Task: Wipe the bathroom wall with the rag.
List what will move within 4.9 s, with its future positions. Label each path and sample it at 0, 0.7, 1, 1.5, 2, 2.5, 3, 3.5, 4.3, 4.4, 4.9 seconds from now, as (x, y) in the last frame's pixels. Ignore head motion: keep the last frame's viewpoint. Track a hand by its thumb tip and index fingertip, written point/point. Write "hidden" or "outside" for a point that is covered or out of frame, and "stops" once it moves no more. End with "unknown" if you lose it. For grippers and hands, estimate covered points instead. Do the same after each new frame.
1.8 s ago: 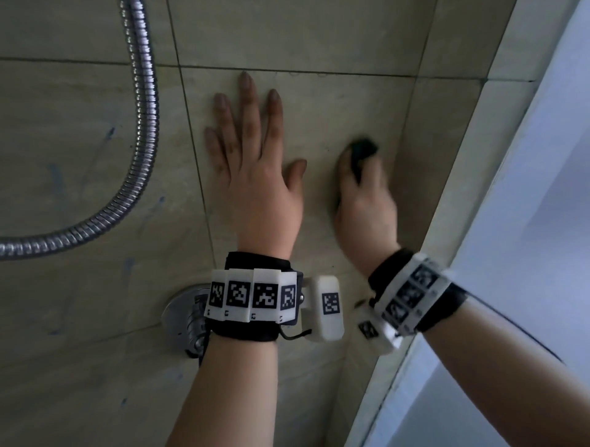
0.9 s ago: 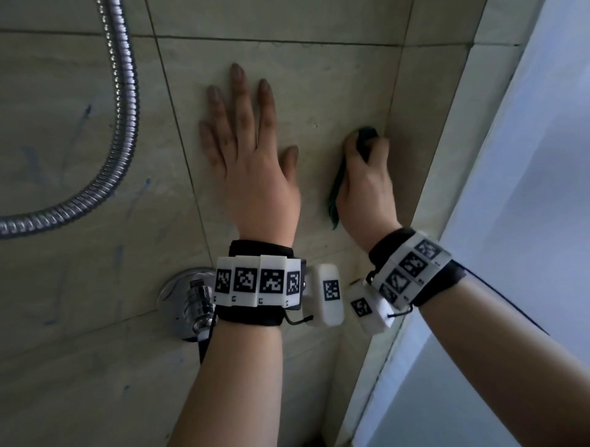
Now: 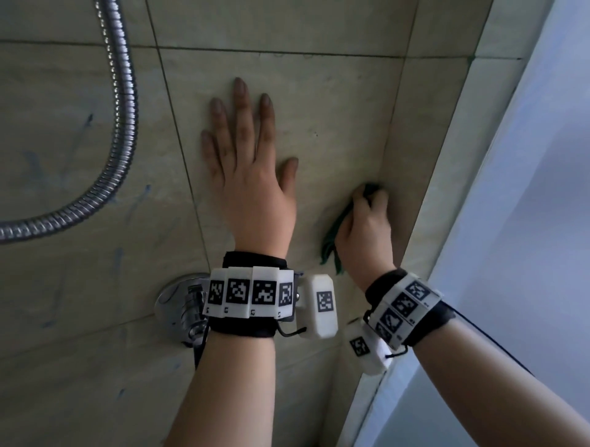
dark green rag: (347, 216) (284, 152) (248, 155) (261, 192) (284, 186) (274, 182) (223, 170) (165, 81) (285, 135) (257, 99) outside
left hand: (294, 160)/(262, 101) (270, 128)/(254, 112) (251, 160)/(232, 127) (224, 160)/(221, 143) (243, 161)/(246, 151) (273, 154)/(267, 147) (206, 160)/(192, 136) (167, 121)/(152, 82) (306, 158)/(312, 122) (276, 132)/(275, 85) (357, 40)/outside
right hand: (352, 217)/(354, 194) (300, 148)/(306, 119) (272, 150)/(287, 140) (287, 198)/(267, 160) (306, 180)/(312, 171) (279, 177)/(273, 141) (344, 123)/(340, 89) (329, 138)/(368, 97) (337, 143)/(361, 100) stops

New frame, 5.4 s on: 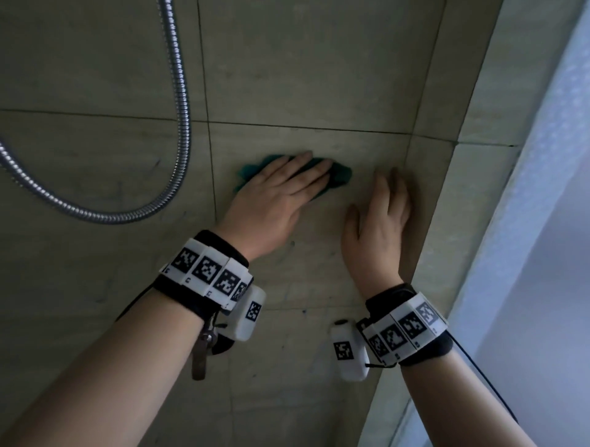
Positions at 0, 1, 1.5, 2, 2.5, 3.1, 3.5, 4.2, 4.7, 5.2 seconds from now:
dark green rag: (300, 171) (76, 122) (81, 136) (103, 153) (128, 177) (199, 205) (196, 207) (134, 178) (14, 158) outside
left hand: (301, 197)/(325, 174) (100, 157)/(88, 113) (105, 178)/(89, 139) (126, 193)/(116, 157) (142, 221)/(142, 185) (188, 239)/(208, 209) (188, 240)/(204, 210) (139, 222)/(148, 185) (27, 198)/(35, 155) outside
right hand: (356, 207)/(376, 173) (252, 164)/(259, 119) (253, 164)/(258, 119) (236, 161)/(259, 119) (229, 161)/(260, 123) (230, 162)/(260, 126) (230, 162)/(260, 125) (225, 171)/(242, 126) (121, 175)/(131, 131) (104, 158)/(125, 113)

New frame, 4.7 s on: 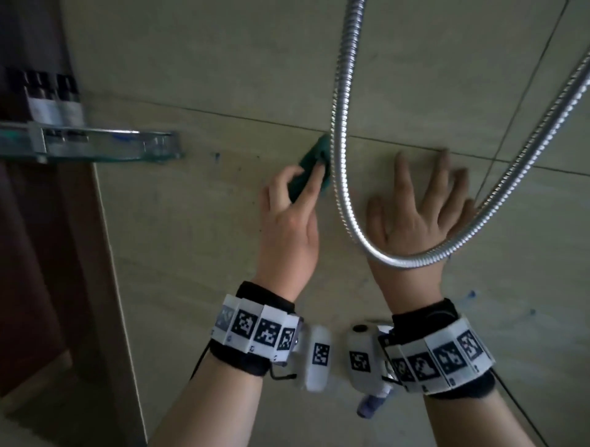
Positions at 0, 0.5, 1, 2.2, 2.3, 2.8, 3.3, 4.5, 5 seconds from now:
dark green rag: (308, 170) (249, 54) (347, 117) (313, 217) (304, 182) (200, 103) (201, 150) (198, 137) (228, 109)
left hand: (305, 204)/(321, 169) (233, 104)/(254, 59) (322, 148)/(359, 126) (293, 238)/(323, 222) (277, 210)/(311, 185) (192, 149)/(203, 103) (200, 190)/(205, 155) (202, 182)/(201, 145) (220, 158)/(232, 115)
right hand: (377, 197)/(403, 157) (367, 179)/(405, 140) (364, 181)/(402, 144) (375, 193)/(400, 150) (373, 191)/(397, 148) (319, 179)/(338, 134) (319, 180)/(334, 140) (315, 187)/(325, 147) (313, 189)/(326, 149)

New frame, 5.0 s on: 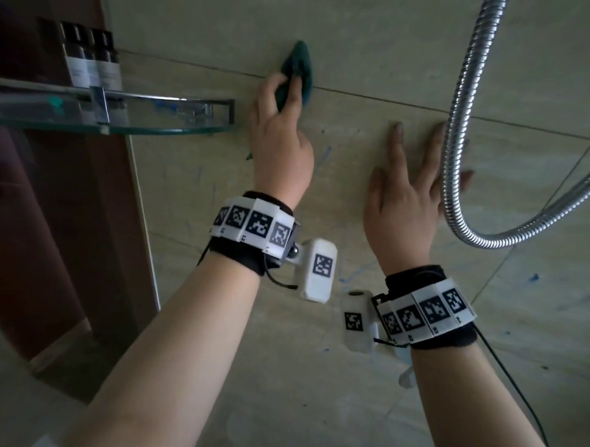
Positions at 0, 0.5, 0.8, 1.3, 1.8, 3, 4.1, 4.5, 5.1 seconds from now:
dark green rag: (294, 77) (338, 102) (337, 172) (291, 167) (318, 191) (251, 205) (137, 150) (189, 161) (203, 173)
left hand: (283, 133)/(296, 85) (315, 142)/(338, 107) (308, 198)/(342, 173) (271, 201)/(291, 168) (298, 222)/(324, 196) (234, 244)/(247, 207) (143, 182)/(136, 142) (185, 199)/(193, 161) (193, 214)/(211, 181)
right hand: (382, 170)/(400, 126) (381, 170)/(399, 127) (383, 175)/(399, 131) (382, 171)/(399, 132) (382, 171)/(398, 131) (386, 181)/(396, 137) (279, 158)/(302, 123) (278, 159)/(300, 127) (279, 161)/(298, 130)

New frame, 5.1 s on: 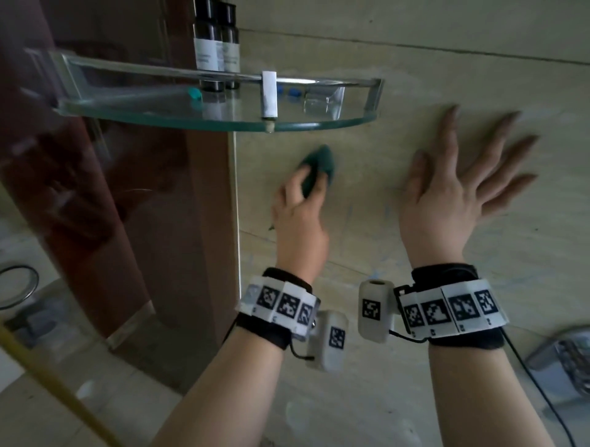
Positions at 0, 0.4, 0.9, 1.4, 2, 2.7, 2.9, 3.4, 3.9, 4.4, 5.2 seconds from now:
dark green rag: (315, 170) (288, 161) (304, 158) (268, 139) (252, 193) (255, 180) (267, 165) (319, 186) (332, 231) (355, 209) (381, 235)
left hand: (304, 217)/(322, 179) (288, 209)/(294, 164) (299, 209)/(313, 165) (264, 174)/(279, 131) (257, 224)/(254, 192) (261, 212)/(260, 179) (266, 207)/(272, 166) (297, 221)/(323, 193) (307, 265)/(338, 239) (326, 246)/(359, 218) (352, 261)/(390, 241)
right hand: (424, 154)/(453, 115) (424, 156)/(453, 117) (422, 159)/(450, 121) (420, 160)/(451, 121) (421, 161)/(450, 123) (419, 165)/(445, 128) (418, 167)/(444, 129) (418, 168)/(441, 131) (419, 170)/(441, 132) (417, 174)/(439, 134) (448, 165)/(489, 119)

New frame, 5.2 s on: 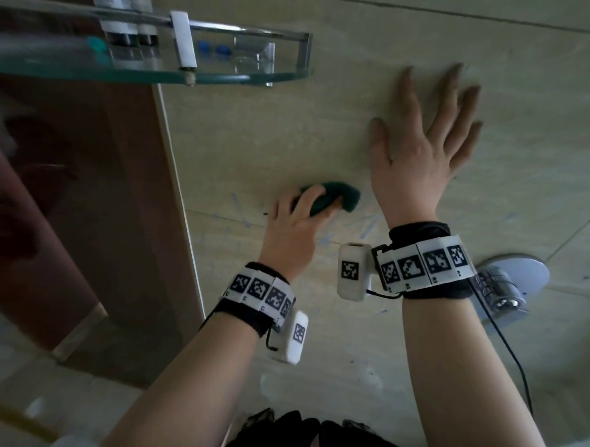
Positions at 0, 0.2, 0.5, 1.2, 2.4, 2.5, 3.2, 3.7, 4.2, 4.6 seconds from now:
dark green rag: (327, 198) (323, 140) (339, 130) (372, 115) (410, 147) (436, 92) (463, 113) (456, 212) (472, 216) (557, 124)
left hand: (302, 226)/(336, 204) (294, 181)/(325, 147) (306, 176)/(340, 138) (333, 165)/(372, 123) (368, 187)/(410, 151) (390, 146)/(435, 97) (416, 159)/(459, 119) (429, 235)/(463, 215) (444, 246)/(482, 220) (509, 169)/(541, 134)
right hand: (380, 122)/(411, 75) (381, 123)/(411, 78) (384, 123)/(412, 80) (429, 123)/(469, 75) (483, 138)/(539, 90) (501, 133)/(559, 86) (524, 137)/(573, 94) (550, 160)/outside (565, 164)/outside outside

